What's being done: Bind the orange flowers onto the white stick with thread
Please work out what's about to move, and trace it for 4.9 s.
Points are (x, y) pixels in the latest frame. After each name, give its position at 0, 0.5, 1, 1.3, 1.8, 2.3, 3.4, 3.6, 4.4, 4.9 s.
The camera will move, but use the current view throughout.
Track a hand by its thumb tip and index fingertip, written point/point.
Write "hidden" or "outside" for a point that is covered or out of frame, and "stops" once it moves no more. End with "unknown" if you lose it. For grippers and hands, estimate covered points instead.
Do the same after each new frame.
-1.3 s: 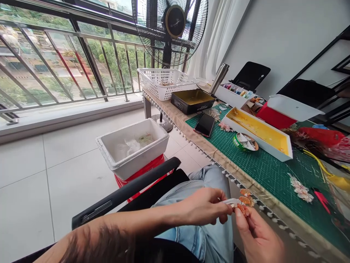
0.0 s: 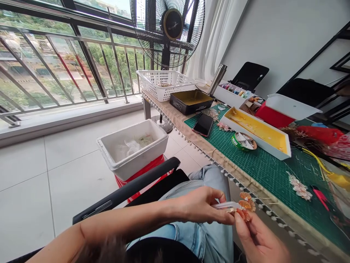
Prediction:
orange flowers on white stick: (241, 206) (242, 206) (240, 207) (242, 207) (242, 208) (239, 207) (239, 209) (245, 204) (234, 194) (232, 187)
left hand: (242, 222)/(222, 212) (244, 219)/(226, 215) (240, 221)/(222, 213) (237, 217)/(225, 215) (228, 215)/(223, 215) (234, 219)/(225, 220) (239, 229)/(231, 216) (232, 213)/(233, 205) (226, 194)/(223, 193) (225, 191)/(222, 187)

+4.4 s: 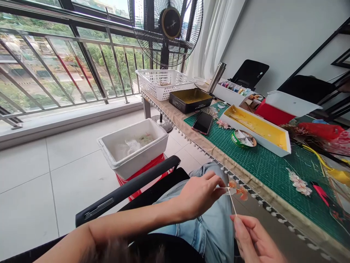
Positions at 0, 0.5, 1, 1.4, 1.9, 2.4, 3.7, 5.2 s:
orange flowers on white stick: (234, 189) (231, 183) (226, 166) (228, 157) (224, 152) (221, 149) (244, 209) (238, 205)
white thread: (232, 202) (229, 199) (226, 195) (217, 188) (218, 183) (217, 180) hidden hidden
left hand: (225, 190)/(222, 189) (224, 187)/(221, 184) (222, 170)/(219, 174) (224, 162)/(226, 165) (221, 157)/(223, 159) (218, 155)/(220, 156) (240, 212)/(239, 208) (225, 205)/(225, 200)

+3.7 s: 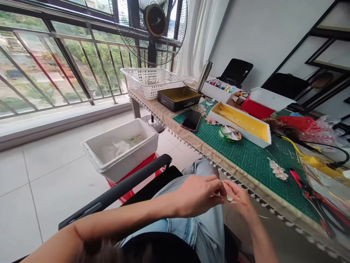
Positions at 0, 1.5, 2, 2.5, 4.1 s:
orange flowers on white stick: (230, 198) (224, 195) (226, 193) (227, 188) (220, 154)
white thread: hidden hidden (226, 225) (220, 205) (219, 192)
left hand: (224, 201)/(224, 198) (213, 196)/(213, 192) (217, 193)/(215, 190) (217, 185)/(217, 187) (217, 157)/(219, 161)

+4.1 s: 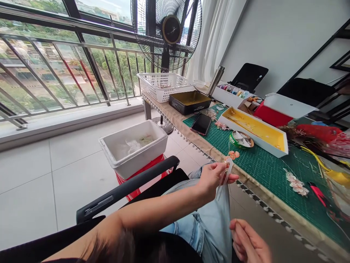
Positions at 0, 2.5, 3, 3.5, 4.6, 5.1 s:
orange flowers on white stick: (231, 160) (243, 219) (226, 202) (233, 178) (236, 187) (245, 206)
white thread: (228, 199) (232, 232) (231, 240) (213, 208) hidden hidden
left hand: (227, 163)/(229, 167) (233, 211)/(225, 214) (218, 201)/(218, 201) (228, 176)/(222, 179) (229, 184)/(226, 185) (233, 201)/(233, 202)

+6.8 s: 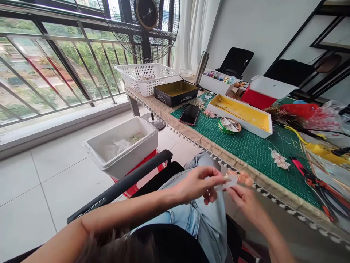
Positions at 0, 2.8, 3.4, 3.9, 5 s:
orange flowers on white stick: (236, 180) (223, 158) (229, 165) (231, 176) (231, 179)
left hand: (226, 176)/(220, 182) (218, 162)/(217, 166) (221, 164)/(219, 167) (222, 175)/(219, 179) (222, 178)/(218, 183)

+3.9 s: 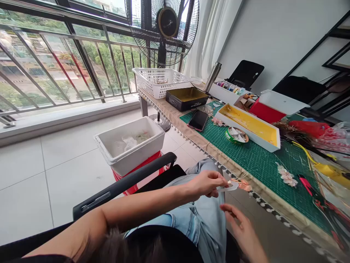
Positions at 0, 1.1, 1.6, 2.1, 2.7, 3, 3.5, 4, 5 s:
orange flowers on white stick: (237, 186) (237, 189) (226, 193) (234, 191) (226, 156) (230, 169) (248, 234) (245, 199) (249, 208)
white thread: hidden hidden (232, 223) (221, 210) (225, 207) (227, 206) (230, 204) (231, 206) (233, 210)
left hand: (228, 183)/(225, 187) (228, 186)/(224, 191) (218, 194)/(216, 191) (224, 186)/(221, 190) (222, 159)/(223, 164) (222, 167)/(220, 171) (237, 220)/(231, 222) (231, 194)/(232, 197) (235, 201)/(231, 202)
right hand: (225, 209)/(222, 205) (223, 212)/(218, 214) (250, 252)/outside unknown

